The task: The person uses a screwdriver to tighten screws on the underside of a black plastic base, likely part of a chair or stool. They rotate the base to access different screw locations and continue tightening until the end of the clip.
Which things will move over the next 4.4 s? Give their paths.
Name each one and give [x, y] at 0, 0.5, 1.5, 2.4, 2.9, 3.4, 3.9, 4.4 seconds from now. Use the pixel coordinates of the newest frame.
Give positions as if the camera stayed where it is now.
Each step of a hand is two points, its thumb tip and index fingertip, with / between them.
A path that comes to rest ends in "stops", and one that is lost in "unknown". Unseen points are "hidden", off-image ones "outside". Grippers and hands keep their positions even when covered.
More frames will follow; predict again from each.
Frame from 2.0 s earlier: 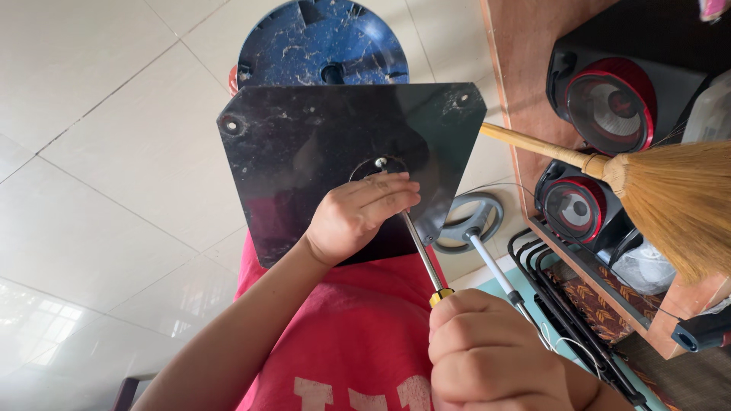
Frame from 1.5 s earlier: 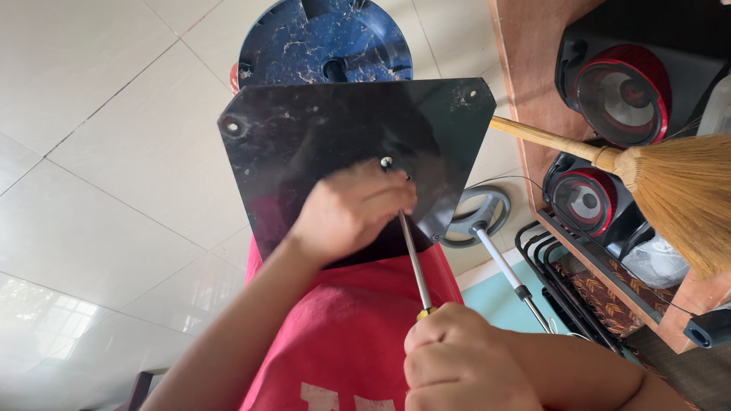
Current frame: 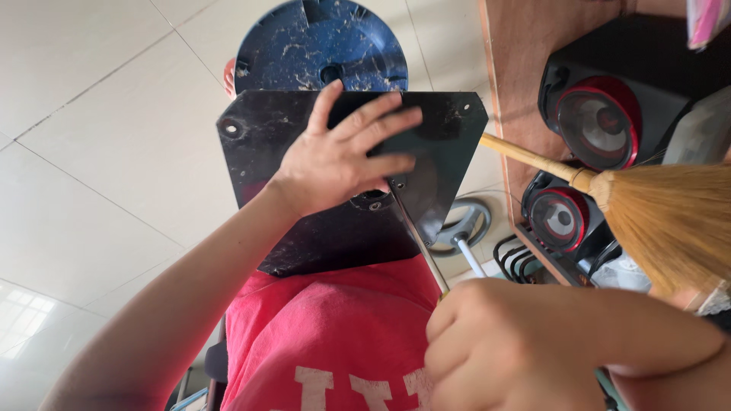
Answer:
stool frame with black square plate and blue round base: [352, 178] [345, 166] [330, 150] [331, 151] [336, 148] stops
yellow and black screwdriver: [443, 288] [475, 249] [475, 213] [468, 201] [478, 205] [486, 208] [486, 199] [482, 206]
left hand: [380, 191]/[404, 165] [387, 171]/[388, 161] [338, 105]/[295, 41] [343, 110]/[303, 51] [344, 108]/[303, 53] [344, 103]/[302, 47] [345, 105]/[303, 41] [348, 106]/[309, 45]
right hand: outside/[497, 388] [511, 303]/[506, 236] [488, 223]/[507, 248] [464, 219]/[508, 256] [467, 221]/[508, 258] [480, 228]/[525, 252] [492, 212]/[523, 232] [504, 215]/[519, 266]

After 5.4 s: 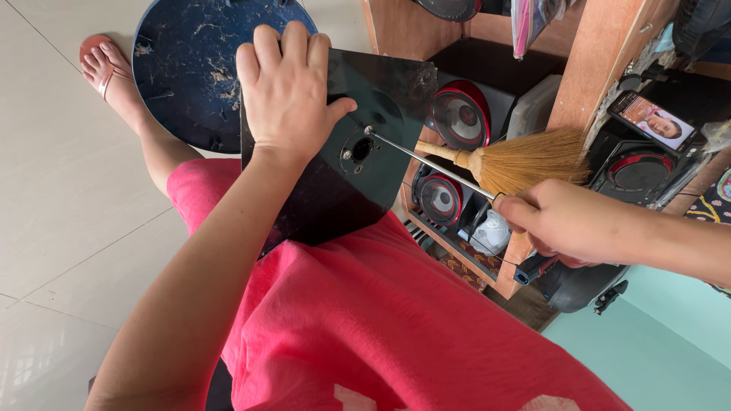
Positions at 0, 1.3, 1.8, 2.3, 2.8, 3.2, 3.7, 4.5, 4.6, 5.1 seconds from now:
stool frame with black square plate and blue round base: [338, 146] [343, 140] [343, 139] [348, 138] [349, 138] [349, 136] [348, 140] [349, 141] [356, 144] [323, 128]
yellow and black screwdriver: [482, 192] [483, 171] [489, 172] [487, 168] [489, 175] [490, 167] [485, 178] [492, 182] stops
left hand: [346, 104]/[315, 42] [349, 93]/[321, 27] [345, 90]/[316, 22] [346, 87]/[312, 28] [347, 84]/[314, 24] [345, 85]/[314, 24] [346, 85]/[315, 30] [332, 86]/[321, 20] [314, 81]/[260, 5] [248, 138]/[222, 147]
right hand: [498, 204]/[530, 240] [524, 197]/[502, 181] [531, 220]/[503, 175] [520, 185]/[505, 188] [534, 204]/[506, 150] [517, 168]/[492, 189] [518, 202]/[499, 150] [507, 212]/[487, 173] [514, 208]/[494, 174] [516, 211]/[493, 172]

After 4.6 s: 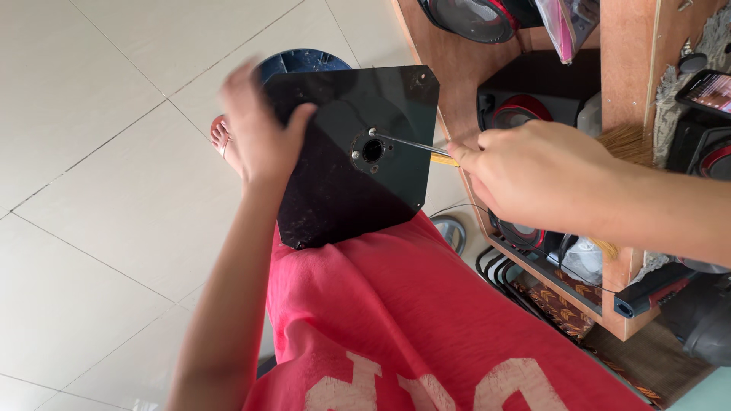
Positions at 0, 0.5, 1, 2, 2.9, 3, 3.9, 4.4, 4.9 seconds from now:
stool frame with black square plate and blue round base: [352, 153] [347, 151] [344, 156] [334, 154] [337, 159] [337, 157] stops
yellow and black screwdriver: [457, 156] [453, 154] [447, 133] [433, 159] [425, 154] [429, 157] [427, 158] [430, 142] [434, 156]
left hand: [309, 110]/[258, 69] [285, 168]/[273, 180] [283, 168]/[233, 149] [270, 163]/[272, 178] [274, 164]/[265, 161] [275, 162]/[261, 150] [272, 157]/[264, 150] [274, 157]/[260, 148] [274, 153]/[260, 141]
right hand: [472, 175]/[455, 150] [474, 178]/[452, 148] [464, 145]/[472, 93] [456, 202]/[470, 195] [461, 197]/[442, 193] [450, 211]/[454, 158] [453, 190]/[467, 187] [457, 164]/[478, 145] [467, 208]/[472, 165]

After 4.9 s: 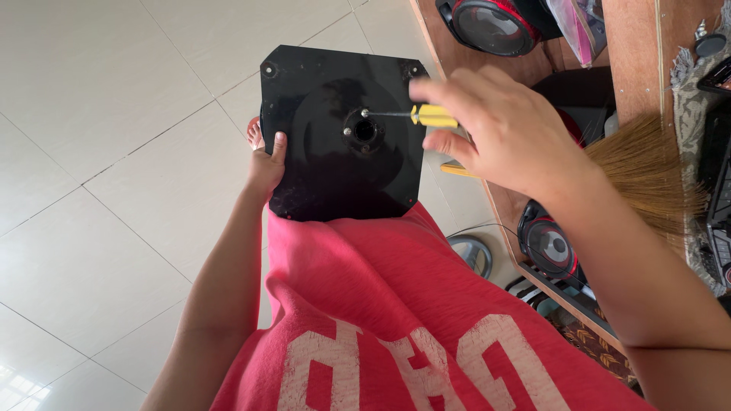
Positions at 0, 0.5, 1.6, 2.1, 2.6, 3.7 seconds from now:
stool frame with black square plate and blue round base: [344, 134] [344, 132] [342, 129] [338, 134] [343, 136] [327, 132]
yellow and black screwdriver: [416, 114] [408, 114] [432, 111] [434, 138] [346, 184] [339, 184]
left hand: [282, 130]/[274, 123] [281, 130]/[277, 137] [279, 129]/[282, 150] [275, 131]/[278, 152] [276, 131]/[269, 156] [261, 135]/[263, 159]
right hand: [430, 143]/[428, 96] [412, 143]/[422, 126] [466, 124]/[447, 116] [499, 151]/[488, 133] [405, 190]/[400, 179] [634, 113]/[710, 84]

